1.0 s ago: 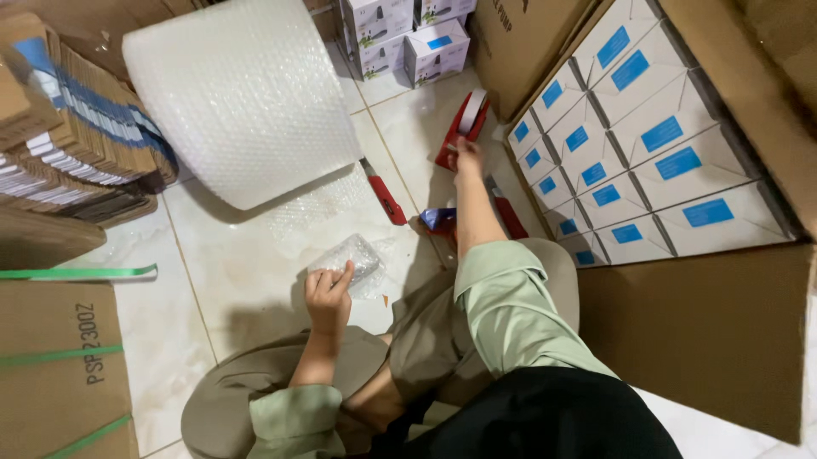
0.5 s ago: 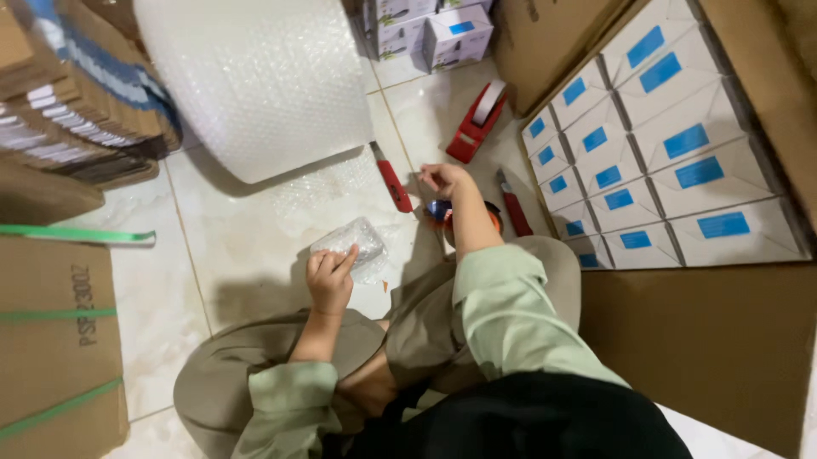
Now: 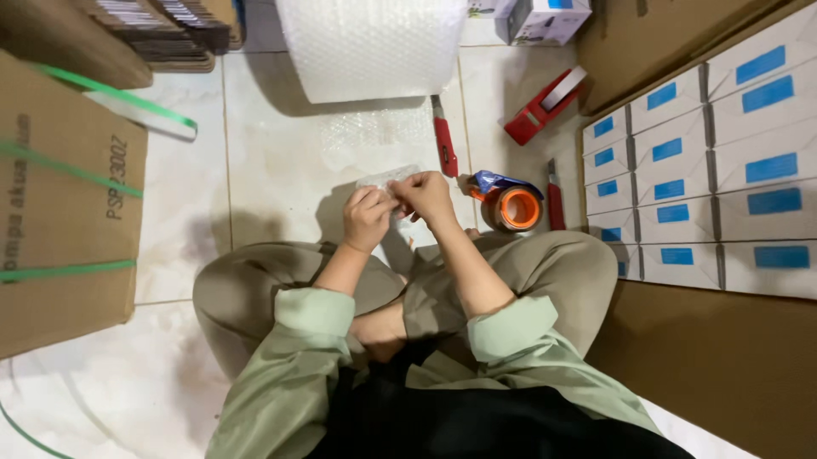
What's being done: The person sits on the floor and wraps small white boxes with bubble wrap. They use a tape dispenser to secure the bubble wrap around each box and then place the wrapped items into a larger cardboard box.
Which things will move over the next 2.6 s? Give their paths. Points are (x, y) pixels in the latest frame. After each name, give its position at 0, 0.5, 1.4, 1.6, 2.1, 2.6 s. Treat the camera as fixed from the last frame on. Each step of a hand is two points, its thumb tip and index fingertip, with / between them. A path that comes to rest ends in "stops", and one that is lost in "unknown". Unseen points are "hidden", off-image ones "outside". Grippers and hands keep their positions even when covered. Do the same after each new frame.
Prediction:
small box in bubble wrap: (391, 190) (389, 193) (404, 200) (416, 209) (404, 200) (418, 212)
left hand: (389, 199)/(396, 204) (397, 201)/(394, 195) (387, 232)/(377, 170) (387, 236)/(391, 182) (382, 233)/(377, 175) (386, 232)/(391, 185)
right hand: (389, 183)/(396, 195) (393, 209)/(418, 204) (434, 200)/(425, 149) (430, 189)/(421, 166) (398, 225)/(409, 191) (426, 222)/(415, 218)

